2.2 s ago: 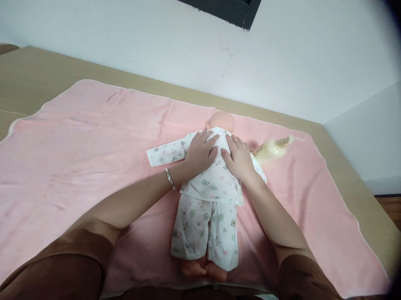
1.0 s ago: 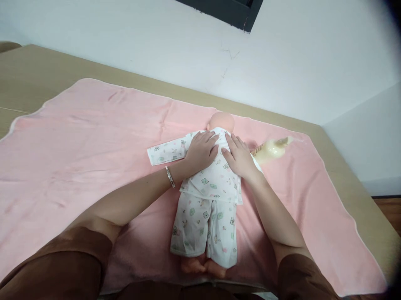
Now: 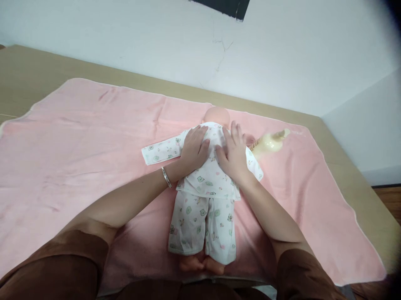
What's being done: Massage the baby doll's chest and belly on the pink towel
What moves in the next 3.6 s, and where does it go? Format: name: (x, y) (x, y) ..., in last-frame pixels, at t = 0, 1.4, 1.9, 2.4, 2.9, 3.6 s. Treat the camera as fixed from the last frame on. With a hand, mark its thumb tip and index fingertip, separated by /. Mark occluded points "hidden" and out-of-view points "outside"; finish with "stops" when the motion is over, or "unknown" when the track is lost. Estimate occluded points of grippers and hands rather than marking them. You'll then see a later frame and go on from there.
left hand: (208, 140)/(210, 129) (209, 141)/(211, 132) (209, 142)/(211, 134) (240, 126)/(259, 135) unknown
right hand: (217, 146)/(219, 128) (215, 146)/(221, 131) (214, 145)/(220, 131) (268, 134)/(278, 108) (261, 127)/(274, 115) (234, 154)/(242, 124)

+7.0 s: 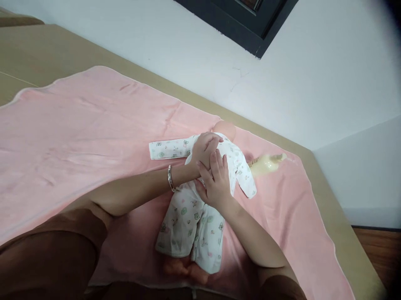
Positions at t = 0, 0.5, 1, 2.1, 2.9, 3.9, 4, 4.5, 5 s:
left hand: (215, 140)/(223, 144) (214, 143)/(220, 140) (212, 140)/(218, 139) (216, 148)/(216, 140) stops
right hand: (196, 180)/(193, 163) (220, 156)/(220, 144) (218, 153)/(221, 140) (220, 154)/(228, 144) (221, 156)/(226, 145) (221, 154)/(223, 143) (221, 154)/(222, 146) (222, 153)/(225, 142) (222, 153)/(224, 142)

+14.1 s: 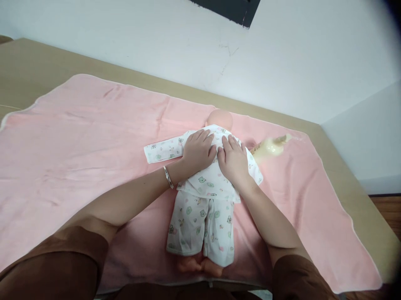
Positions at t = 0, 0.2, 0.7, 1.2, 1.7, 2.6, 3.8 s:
baby doll in white patterned pajamas: (207, 184) (207, 184) (207, 184) (207, 184) (208, 184) (207, 184) (216, 186)
left hand: (213, 146)/(214, 136) (214, 146)/(214, 135) (213, 145)/(214, 135) (213, 145)/(215, 133) (213, 141)/(216, 133) (212, 140)/(214, 132) (243, 148)/(245, 140)
right hand: (221, 148)/(223, 136) (221, 148)/(223, 136) (221, 148)/(223, 136) (220, 147)/(222, 134) (224, 146)/(224, 142) (215, 151)/(214, 138) (267, 141)/(264, 125)

